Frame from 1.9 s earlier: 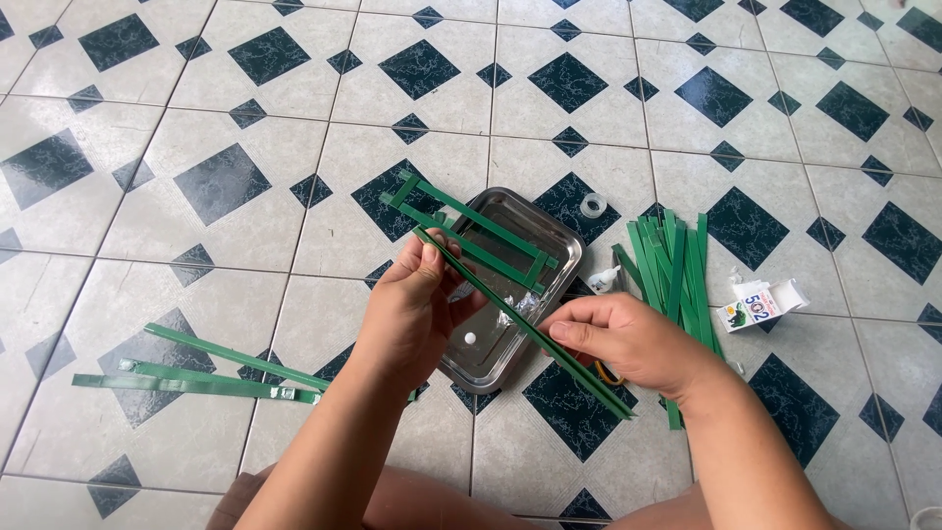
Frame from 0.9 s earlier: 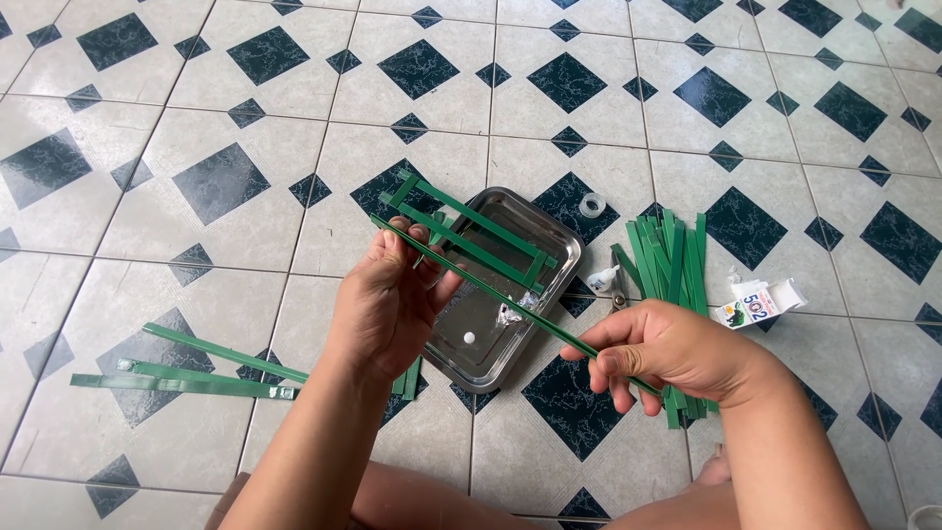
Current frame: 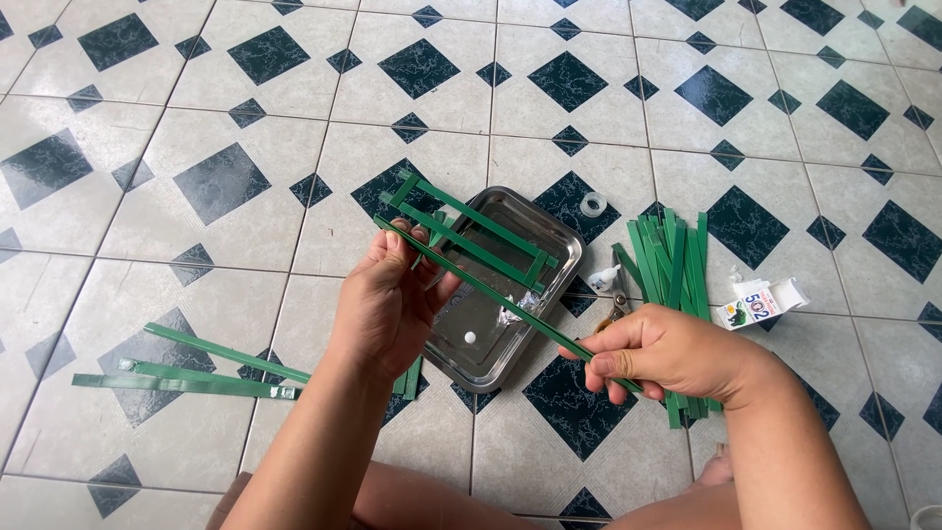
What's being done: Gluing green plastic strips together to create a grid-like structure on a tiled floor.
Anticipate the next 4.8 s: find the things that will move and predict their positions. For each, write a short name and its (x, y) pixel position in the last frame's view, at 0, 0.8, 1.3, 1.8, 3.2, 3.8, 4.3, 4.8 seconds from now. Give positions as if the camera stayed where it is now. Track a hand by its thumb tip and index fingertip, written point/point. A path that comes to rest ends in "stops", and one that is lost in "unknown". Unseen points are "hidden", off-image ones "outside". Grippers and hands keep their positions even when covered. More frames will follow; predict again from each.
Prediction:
stacked green plastic strips: (512, 306) (510, 307) (510, 305) (509, 300) (508, 289) (511, 292) (529, 274) (532, 270)
left hand: (393, 235)/(408, 230) (391, 235)/(410, 232) (395, 234)/(413, 229) (396, 244)/(415, 240) (402, 237)/(424, 236) (410, 238)/(426, 235) (418, 233)/(436, 230) (416, 236)/(434, 238)
right hand: (585, 370)/(567, 365) (578, 369)/(577, 379) (584, 372)/(579, 375) (558, 350)/(566, 354) (552, 328)/(583, 360) (544, 336)/(586, 369) (589, 300)/(620, 337) (596, 294)/(633, 327)

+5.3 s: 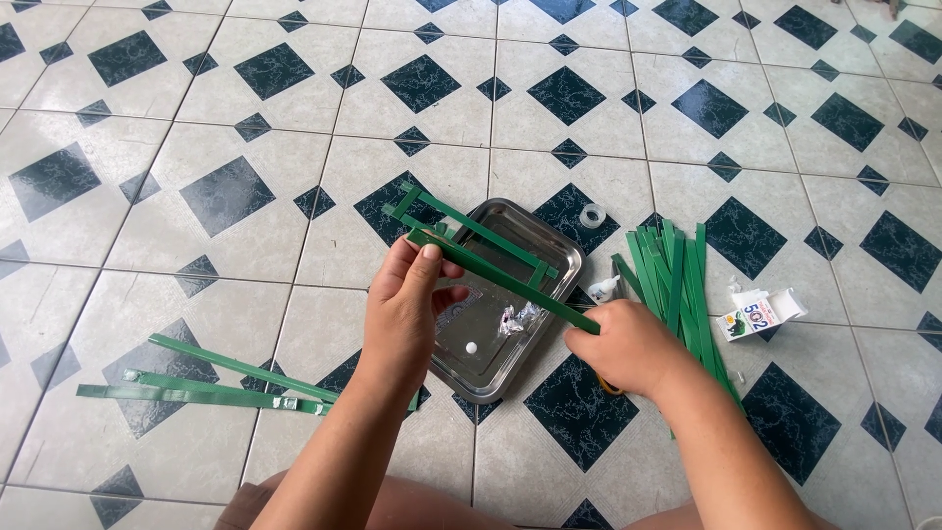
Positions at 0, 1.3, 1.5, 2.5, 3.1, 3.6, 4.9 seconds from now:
left hand: (426, 248)/(445, 246) (434, 255)/(445, 248) (434, 256)/(445, 249) (422, 251)/(433, 246) (409, 247)/(420, 244) (405, 244)/(419, 243) (412, 241)/(423, 235)
right hand: (570, 334)/(599, 363) (565, 337)/(598, 369) (569, 336)/(597, 368) (563, 341)/(595, 371) (561, 343)/(597, 372) (563, 343)/(597, 373) (582, 318)/(605, 356)

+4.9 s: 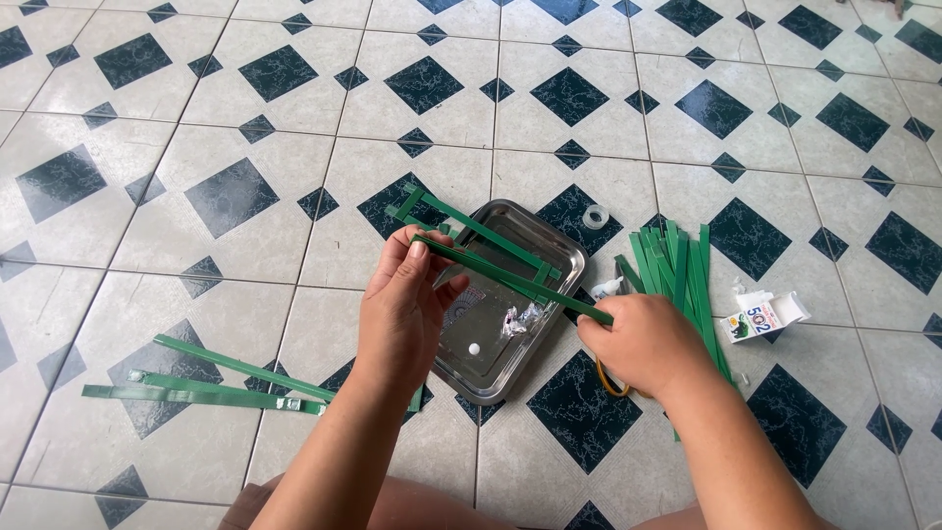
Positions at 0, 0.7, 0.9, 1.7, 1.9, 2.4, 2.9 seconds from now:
left hand: (415, 242)/(426, 237) (424, 247)/(442, 245) (425, 249)/(443, 246) (434, 249)/(448, 248) (442, 252)/(458, 250) (438, 250)/(454, 246) (425, 243)/(442, 240)

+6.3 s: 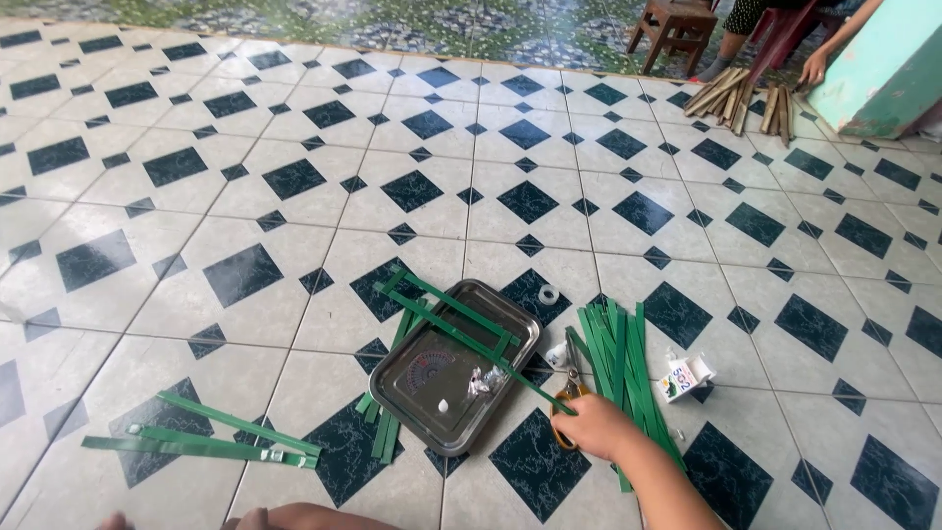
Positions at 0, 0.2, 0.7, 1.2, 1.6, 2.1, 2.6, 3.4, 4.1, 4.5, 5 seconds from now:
stacked green plastic strips: (524, 381) (539, 373) (560, 327) (518, 343) (517, 346) (518, 349) (519, 346) (514, 345) (518, 347) stops
right hand: (553, 417)/(560, 436) (554, 397)/(569, 398) (571, 385)/(591, 411) (540, 392)/(560, 413) (537, 394)/(551, 419) (541, 393)/(550, 417) (539, 394)/(552, 418) (539, 395)/(553, 420) (538, 394)/(551, 417) (541, 391)/(561, 415) (538, 391)/(565, 414)

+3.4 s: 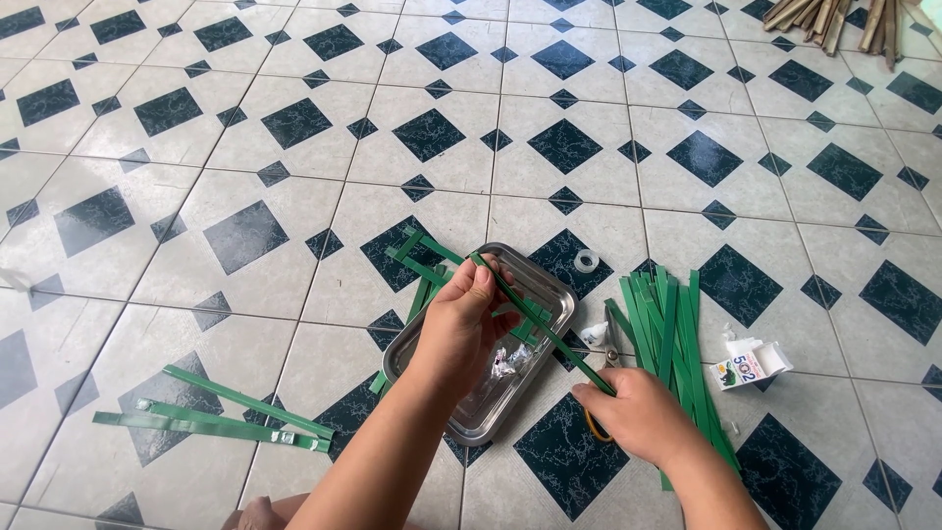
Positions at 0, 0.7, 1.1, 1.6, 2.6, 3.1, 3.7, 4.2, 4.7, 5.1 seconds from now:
stacked green plastic strips: (548, 331) (552, 335) (561, 331) (557, 332) (552, 325) (549, 323) (549, 325) (546, 322) (552, 314) (530, 292)
left hand: (489, 268)/(498, 276) (495, 270)/(502, 275) (517, 278)/(526, 286) (505, 272)/(513, 276) (494, 265)/(493, 241) (485, 264)/(497, 250) (488, 263)/(504, 263) (490, 261)/(498, 264) (545, 302)/(539, 309) (528, 295)/(527, 322)
right hand: (574, 385)/(589, 414) (574, 384)/(587, 411) (576, 381)/(600, 411) (573, 381)/(605, 410) (579, 369)/(594, 398) (575, 370)/(576, 375) (576, 371)/(574, 381) (571, 372)/(565, 389) (581, 370)/(573, 362) (640, 340)/(623, 331)

